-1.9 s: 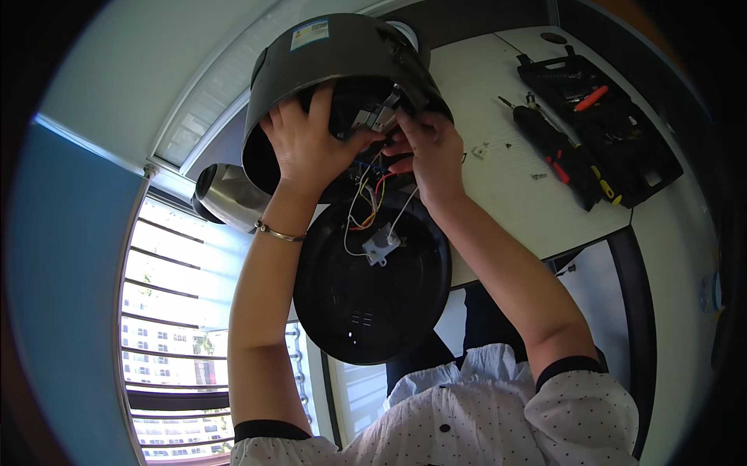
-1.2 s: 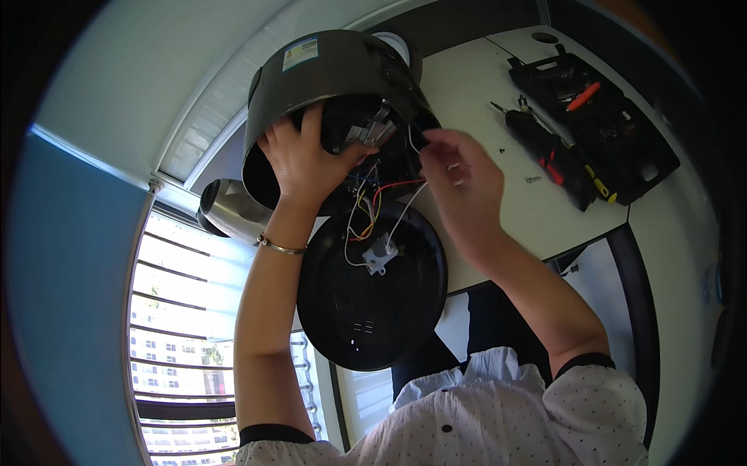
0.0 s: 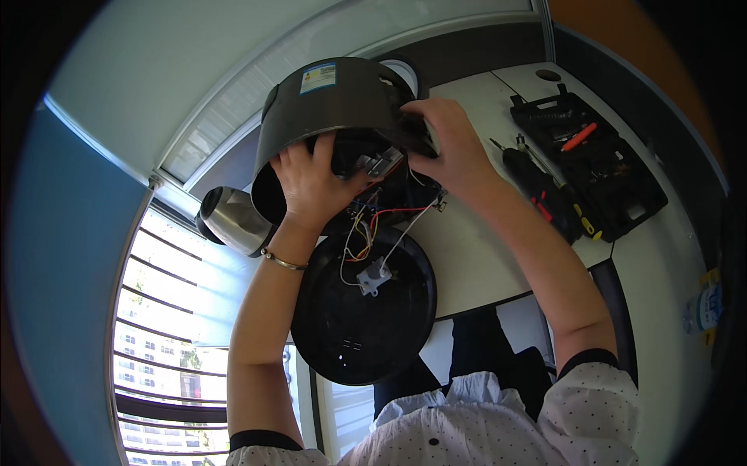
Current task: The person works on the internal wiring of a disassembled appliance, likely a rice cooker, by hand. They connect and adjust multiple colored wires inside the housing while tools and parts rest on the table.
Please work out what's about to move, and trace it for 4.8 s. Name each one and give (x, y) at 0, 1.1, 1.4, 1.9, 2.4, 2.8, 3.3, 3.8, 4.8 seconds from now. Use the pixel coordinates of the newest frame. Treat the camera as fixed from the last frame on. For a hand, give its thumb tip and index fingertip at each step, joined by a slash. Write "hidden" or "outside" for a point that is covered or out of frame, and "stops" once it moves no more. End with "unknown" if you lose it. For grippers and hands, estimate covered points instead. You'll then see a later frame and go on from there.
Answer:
dark rice cooker housing: (342, 135) (343, 137) (345, 136) (361, 141) (358, 143) (355, 144) (339, 143) (330, 146) (339, 141)
left hand: (363, 170)/(334, 118) (362, 172)/(328, 118) (366, 169)/(336, 116) (360, 168)/(326, 119) (366, 170)/(333, 114) (373, 177)/(333, 113) (375, 175)/(346, 115) (381, 169)/(355, 114) (368, 167)/(344, 115)
right hand: (409, 154)/(408, 112) (419, 169)/(411, 115) (414, 171)/(416, 115) (409, 162)/(416, 114) (411, 160)/(424, 117) (410, 158)/(424, 114) (409, 149)/(416, 112) (419, 147)/(430, 108) (416, 159)/(424, 113)

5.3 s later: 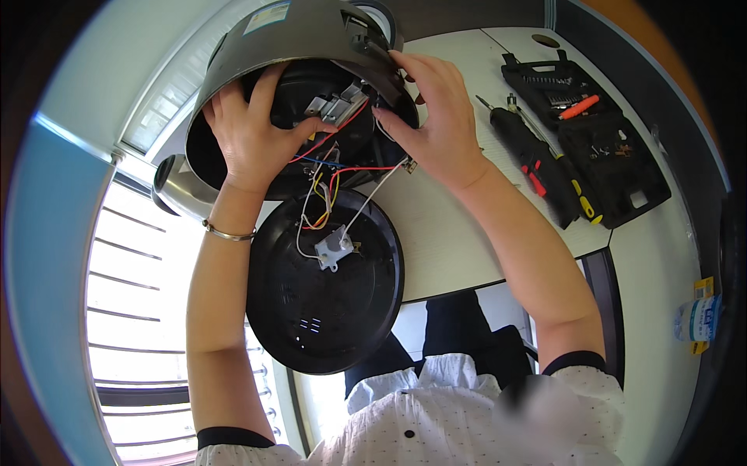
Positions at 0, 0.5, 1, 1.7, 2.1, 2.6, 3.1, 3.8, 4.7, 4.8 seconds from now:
dark rice cooker housing: (303, 84) (290, 90) stops
left hand: (321, 119)/(289, 59) (332, 122)/(293, 59) (335, 121)/(301, 57) stops
right hand: (385, 112)/(396, 59) (391, 112)/(403, 56) (385, 97)/(399, 49) stops

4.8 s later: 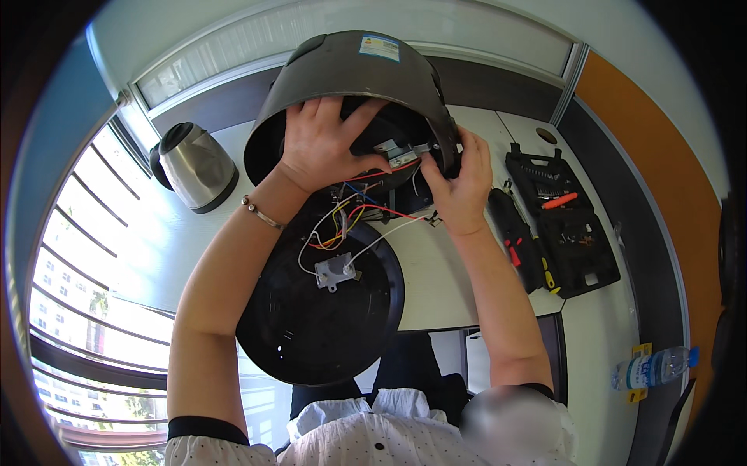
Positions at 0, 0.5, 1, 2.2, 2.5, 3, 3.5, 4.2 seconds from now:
dark rice cooker housing: (354, 114) (353, 116) (347, 120) (361, 116) (352, 120) (356, 117) (360, 116) (374, 121)
left hand: (386, 162)/(386, 99) (373, 161)/(392, 99) (371, 148)/(395, 100) (374, 136)/(398, 97) (380, 139)/(396, 100) (388, 166)/(394, 96) (387, 162)/(391, 96) (371, 158)/(374, 91)
right hand: (428, 155)/(456, 128) (431, 154)/(459, 129) (439, 152)/(463, 129) (455, 146)/(470, 127) (451, 151)/(470, 128) (434, 154)/(462, 128) (430, 156)/(458, 130) (419, 155)/(452, 126)

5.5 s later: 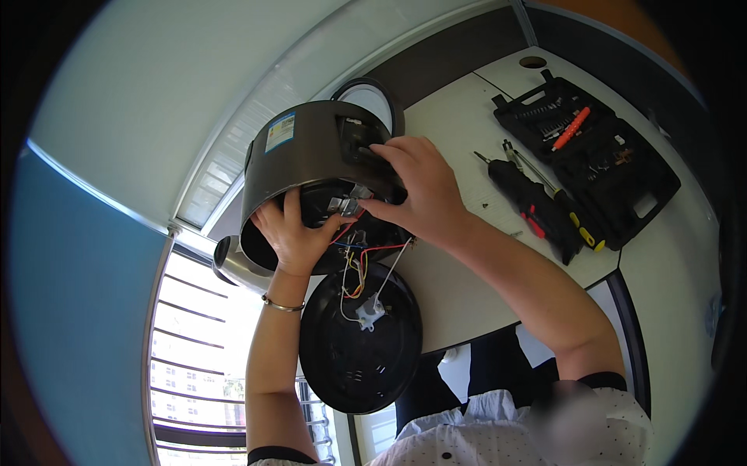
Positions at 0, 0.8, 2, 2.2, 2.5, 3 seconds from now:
left hand: (341, 214)/(296, 178) (345, 213)/(303, 175) (346, 210)/(303, 172) (347, 207)/(305, 169) (348, 206)/(305, 170) (356, 204)/(310, 162)
right hand: (376, 196)/(380, 146) (372, 187)/(366, 150) (374, 180)/(360, 140) (378, 180)/(362, 137) (379, 180)/(364, 137) (385, 173)/(368, 136)

